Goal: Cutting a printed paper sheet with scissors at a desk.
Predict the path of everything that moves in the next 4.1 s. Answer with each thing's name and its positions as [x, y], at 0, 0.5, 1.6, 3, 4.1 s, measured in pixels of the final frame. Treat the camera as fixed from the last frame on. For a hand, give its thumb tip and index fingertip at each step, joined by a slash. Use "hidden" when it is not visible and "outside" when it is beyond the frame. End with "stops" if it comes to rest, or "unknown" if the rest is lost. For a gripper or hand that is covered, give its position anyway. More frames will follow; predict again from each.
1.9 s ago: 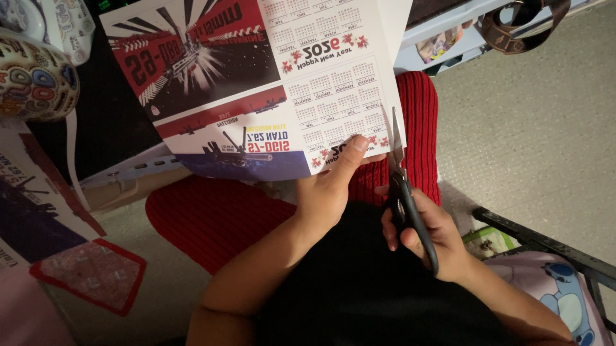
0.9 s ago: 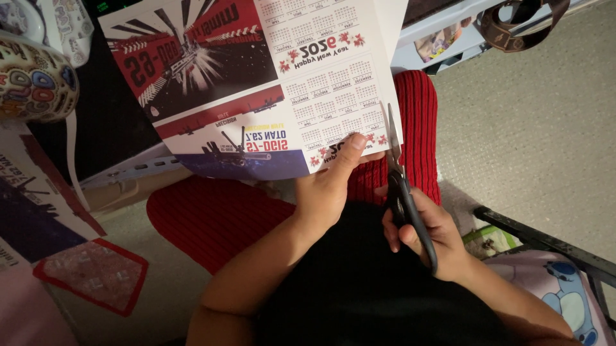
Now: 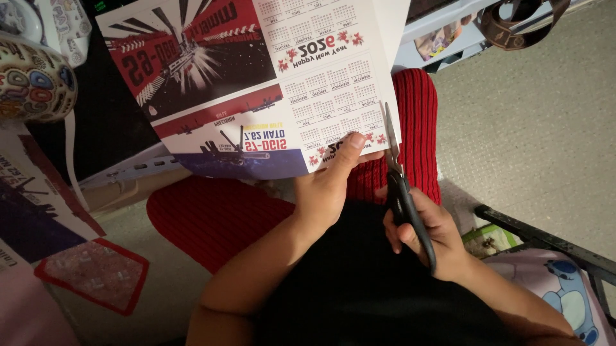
printed calendar sheet: [254, 73] [255, 72] [254, 77] [256, 81] [262, 89]
black-handled scissors: [398, 182] [398, 181] [394, 174] [395, 168] [395, 167]
left hand: [360, 143]/[341, 106] [361, 143]/[346, 108] [359, 147]/[344, 113] [353, 148]/[333, 116] [358, 155]/[332, 117]
right hand: [401, 229]/[383, 209] [400, 227]/[381, 206] [396, 221]/[381, 209] [386, 210]/[379, 196] [386, 207]/[379, 193]

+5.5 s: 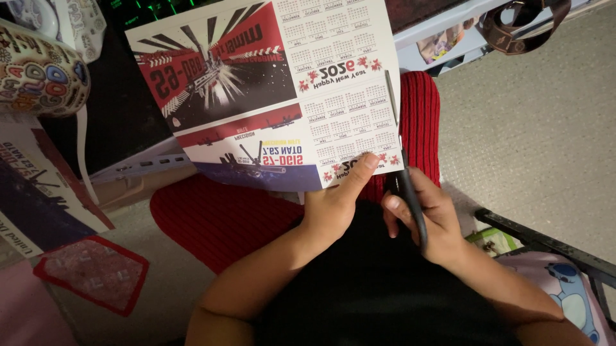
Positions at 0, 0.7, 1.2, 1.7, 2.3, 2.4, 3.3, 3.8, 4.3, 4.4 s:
printed calendar sheet: [276, 91] [278, 97] [280, 97] [268, 150] [285, 137] [295, 151] [288, 140] [285, 140] [288, 149] [290, 144]
black-handled scissors: [403, 161] [404, 159] [407, 156] [442, 199] [414, 173] [438, 193] [407, 174] [396, 172] [399, 171] [400, 168]
left hand: [373, 163]/[346, 118] [375, 167]/[348, 122] [211, 182]/[215, 175] [180, 259]/[137, 178] [217, 201]/[192, 170] [213, 216]/[178, 182] [219, 192]/[194, 157] [216, 190]/[194, 157] [220, 195]/[202, 164] [219, 196]/[203, 166]
right hand: [391, 198]/[381, 182] [390, 194]/[381, 174] [399, 192]/[390, 174] [433, 250]/[420, 203] [404, 212]/[398, 182] [412, 225]/[412, 189] [394, 208]/[386, 186] [384, 202]/[378, 174] [390, 210]/[381, 182] [391, 209]/[382, 182]

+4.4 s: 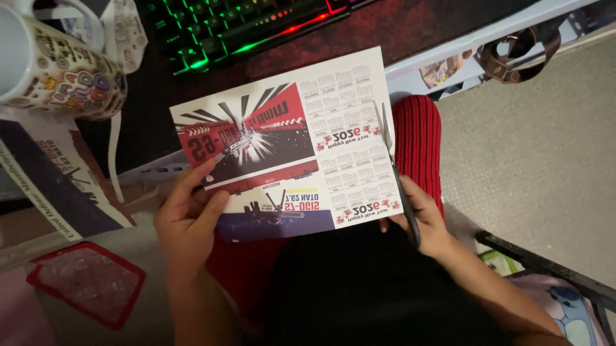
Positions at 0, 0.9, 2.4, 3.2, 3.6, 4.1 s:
black-handled scissors: [396, 171] [396, 170] [395, 169] [397, 161] [397, 161] [399, 148]
left hand: [224, 194]/[211, 165] [225, 196]/[208, 171] [223, 197]/[206, 174] [225, 199]/[210, 176] [224, 200]/[210, 176] [230, 203]/[216, 179]
right hand: [389, 210]/[379, 185] [390, 209]/[379, 181] [389, 207]/[378, 183] [394, 195]/[379, 173] [393, 197]/[379, 173] [396, 187]/[381, 165]

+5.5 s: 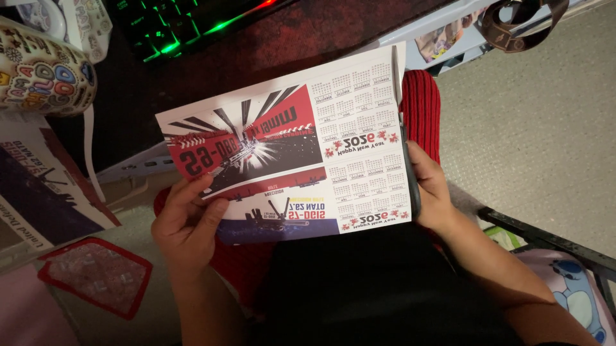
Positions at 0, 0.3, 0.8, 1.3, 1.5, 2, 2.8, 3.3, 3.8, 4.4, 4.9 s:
printed calendar sheet: [294, 152] [294, 152] [294, 152] [294, 151] [294, 151] [294, 148] [293, 144] [300, 168] [318, 147] [281, 137] [275, 113]
black-handled scissors: [402, 127] [402, 126] [399, 126] [400, 121] [399, 121] [414, 109] [433, 100] [461, 67] [504, 117] [446, 119] [448, 118]
left hand: [223, 203]/[208, 179] [222, 202]/[207, 178] [222, 202]/[206, 177] [224, 203]/[207, 177] [223, 204]/[207, 180] [225, 198]/[211, 171] [229, 195]/[209, 159] [231, 214]/[211, 165] [306, 221]/[271, 172] [193, 221]/[174, 152] [279, 251]/[248, 161]
right hand: [402, 168]/[384, 150] [401, 168]/[383, 150] [398, 166]/[380, 149] [398, 164]/[382, 144] [396, 164]/[381, 142] [402, 147]/[397, 137] [381, 154]/[403, 111] [400, 121]/[427, 85] [433, 133]/[451, 130] [379, 159]/[407, 139] [377, 153]/[408, 121]

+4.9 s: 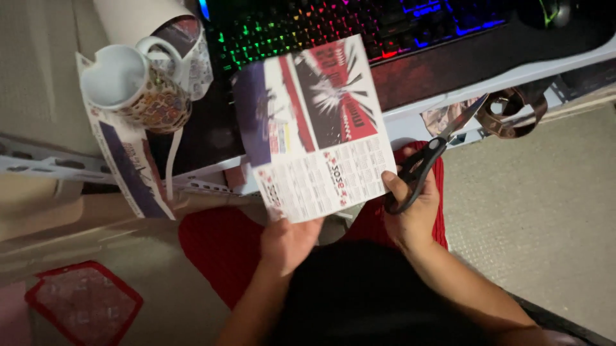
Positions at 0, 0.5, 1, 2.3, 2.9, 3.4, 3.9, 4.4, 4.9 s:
printed calendar sheet: [313, 130] [327, 114] [326, 106] [325, 117] stops
black-handled scissors: [433, 150] [436, 152] [413, 211] [402, 200] stops
left hand: [302, 224]/[289, 157] [356, 178]/[350, 173] [387, 181]/[385, 177] [391, 172]/[379, 155] stops
right hand: [381, 171]/[405, 153] [392, 181]/[409, 160] [418, 252]/[395, 232] [400, 240]/[388, 228] [401, 242]/[387, 228] [402, 242]/[390, 234] [399, 238]/[389, 235] stops

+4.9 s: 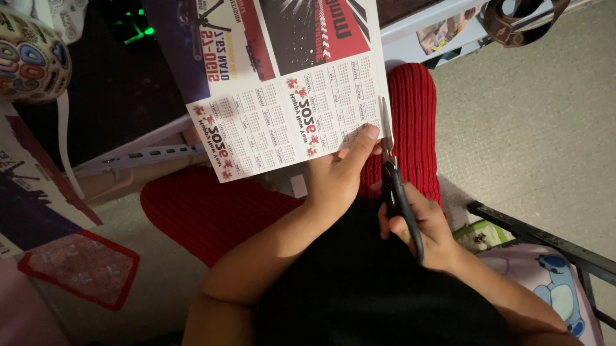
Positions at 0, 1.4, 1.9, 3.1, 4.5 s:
printed calendar sheet: [268, 47] [270, 48] [275, 57] [274, 59] [275, 76]
black-handled scissors: [391, 171] [392, 167] [394, 163] [396, 161] [393, 153]
left hand: [379, 132]/[361, 104] [381, 129]/[364, 103] [380, 142]/[355, 103] [243, 159]/[230, 123] [254, 179]/[238, 139]
right hand: [387, 220]/[376, 214] [382, 203]/[373, 204] [380, 200]/[371, 196] [387, 202]/[376, 175] [382, 188]/[373, 175]

